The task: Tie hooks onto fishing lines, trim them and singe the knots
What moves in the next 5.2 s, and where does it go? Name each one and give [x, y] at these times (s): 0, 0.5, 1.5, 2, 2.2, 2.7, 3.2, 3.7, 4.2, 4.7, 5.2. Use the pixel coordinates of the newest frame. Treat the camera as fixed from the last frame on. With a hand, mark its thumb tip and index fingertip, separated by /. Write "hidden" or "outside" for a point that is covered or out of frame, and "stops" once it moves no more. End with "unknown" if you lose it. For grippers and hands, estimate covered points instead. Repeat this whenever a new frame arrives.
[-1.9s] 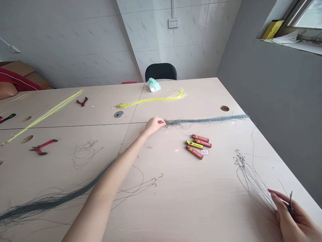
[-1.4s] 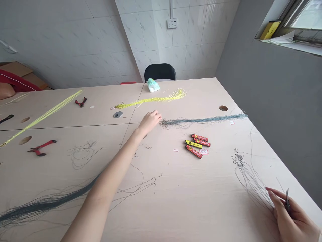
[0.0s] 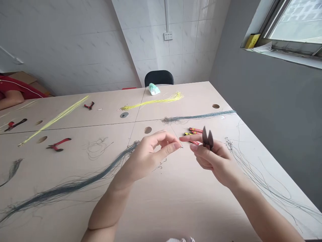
black thread snips: [208, 141] [205, 144] [240, 112] [239, 106] [232, 112] [216, 156] [216, 160] [186, 139] [188, 139] [187, 138] [187, 136]
fishing line with hook: [181, 147] [183, 153] [159, 118] [161, 118] [156, 119] [153, 139] [146, 134] [176, 141] [179, 142] [179, 142] [181, 144]
left hand: [180, 141]/[178, 150] [181, 148]/[180, 155] [159, 118]/[158, 120] [161, 116]/[160, 117] [155, 115]/[156, 117] [152, 138]/[153, 139] [145, 133]/[146, 135] [176, 140]/[175, 143] [179, 139]/[177, 144] [178, 140]/[177, 144] [180, 145]/[180, 146]
right hand: [192, 143]/[183, 141] [186, 151]/[185, 157] [229, 113]/[232, 117] [227, 103]/[231, 108] [224, 114]/[229, 118] [210, 156]/[211, 163] [208, 160]/[208, 164] [183, 139]/[184, 145] [181, 141]/[182, 146] [180, 142]/[182, 146] [182, 143]/[186, 146]

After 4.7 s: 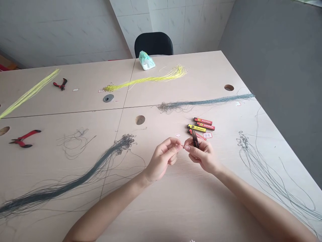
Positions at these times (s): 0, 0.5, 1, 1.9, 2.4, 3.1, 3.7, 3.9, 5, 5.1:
black thread snips: [195, 140] [196, 137] [195, 137] [191, 146] [188, 149] [188, 149] [188, 148] [188, 149] [193, 143] [190, 141]
fishing line with hook: [183, 146] [186, 149] [186, 150] [179, 142] [178, 145] [177, 144] [178, 145] [178, 145] [176, 133] [174, 131]
left hand: [183, 144]/[179, 148] [184, 150]/[184, 150] [182, 147]/[184, 154] [178, 142]/[175, 149] [176, 142]/[174, 152] [176, 143]/[174, 151] [178, 144]/[174, 151] [178, 145]/[174, 152] [174, 135]/[174, 140] [173, 133]/[173, 138]
right hand: [185, 146]/[186, 149] [188, 148]/[193, 151] [189, 150]/[192, 152] [188, 151]/[186, 145] [188, 153]/[186, 145] [188, 153]/[186, 146] [189, 152]/[186, 145] [188, 153]/[185, 145] [187, 146]/[185, 138] [186, 143]/[183, 136]

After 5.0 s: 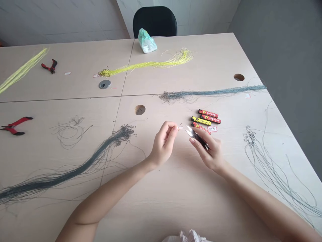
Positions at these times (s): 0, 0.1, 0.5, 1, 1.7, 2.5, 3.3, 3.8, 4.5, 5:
black thread snips: [198, 138] [195, 135] [187, 131] [186, 132] [186, 132] [187, 132] [191, 132] [192, 130] [192, 132] [192, 128]
fishing line with hook: [180, 126] [178, 124] [177, 125] [178, 126] [179, 126] [178, 126] [182, 135] [186, 135] stops
left hand: [178, 128]/[177, 133] [176, 126]/[176, 131] [177, 127]/[176, 131] [176, 128]/[176, 132] [176, 127]/[176, 132] [177, 127]/[176, 132] [181, 133]/[176, 139] [184, 135]/[183, 136] [180, 131]/[179, 136] [183, 132]/[181, 135]
right hand: [192, 140]/[189, 131] [190, 137]/[187, 129] [187, 134]/[183, 128] [186, 135]/[183, 128] [186, 135]/[183, 129] [187, 134]/[183, 130] [185, 133]/[184, 138] [186, 132]/[185, 138] [185, 133]/[185, 139] [186, 130]/[186, 137]

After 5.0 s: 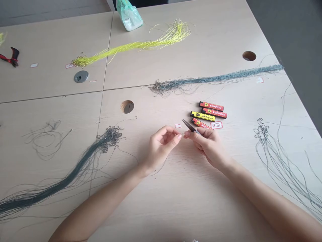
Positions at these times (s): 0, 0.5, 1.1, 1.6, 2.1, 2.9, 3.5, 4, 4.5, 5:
black thread snips: [192, 128] [191, 128] [194, 139] stops
right hand: [185, 132]/[185, 139] [190, 131]/[183, 131] [188, 142]/[182, 138] [188, 143]/[182, 140] [188, 142]/[183, 142] [187, 143]/[189, 141] stops

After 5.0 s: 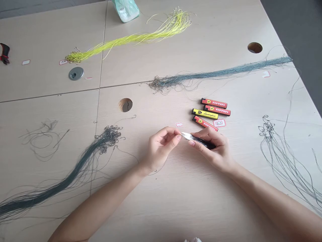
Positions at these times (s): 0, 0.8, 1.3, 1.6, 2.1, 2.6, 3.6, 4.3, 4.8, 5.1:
black thread snips: [196, 139] [194, 146] [204, 180] stops
red lighter: [205, 124] [205, 124] [205, 124] [203, 122] [220, 128] [235, 131] [231, 131] [220, 140] [207, 152] [207, 153]
fishing line with hook: [181, 134] [179, 138] [170, 144] [171, 145] [173, 143] [175, 145] [175, 145] [175, 144] [183, 152] [182, 154]
left hand: [182, 135]/[180, 137] [176, 140]/[179, 142] [165, 145]/[169, 151] [166, 146]/[170, 152] [168, 144]/[172, 150] [169, 146]/[173, 150] [170, 145]/[173, 150] [173, 146]/[174, 148] [183, 156]/[180, 153] [179, 153]/[178, 155]
right hand: [189, 143]/[193, 141] [187, 138]/[188, 137] [201, 127]/[197, 119] [203, 126]/[197, 120] [224, 104]/[209, 126] [245, 99]/[229, 132] [224, 111]/[233, 131] [211, 113]/[220, 140] [187, 157]/[187, 155] [188, 155]/[187, 155]

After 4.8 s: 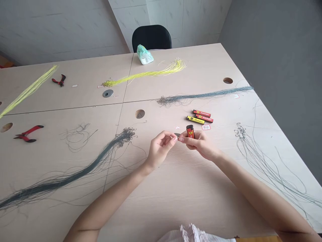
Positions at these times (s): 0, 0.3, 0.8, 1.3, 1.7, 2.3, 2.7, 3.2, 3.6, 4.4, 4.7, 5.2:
red lighter: [191, 134] [190, 134] [189, 138] [188, 130] [187, 137] [192, 136] [193, 138] [194, 136] [187, 134] [184, 147] stops
left hand: [178, 138]/[176, 140] [175, 136]/[175, 141] [180, 142]/[179, 146] [178, 137]/[176, 142] [175, 135]/[174, 139] [179, 137]/[179, 138] [177, 139]/[178, 144] [173, 136]/[175, 138] [173, 134]/[174, 138] [175, 139]/[173, 146] stops
right hand: [179, 138]/[181, 142] [180, 137]/[181, 141] [181, 141]/[182, 145] [184, 131]/[183, 138] [184, 125]/[187, 143] [177, 137]/[180, 139] [180, 137]/[180, 140] [178, 138]/[180, 141] [180, 136]/[182, 142] [177, 138]/[187, 147] stops

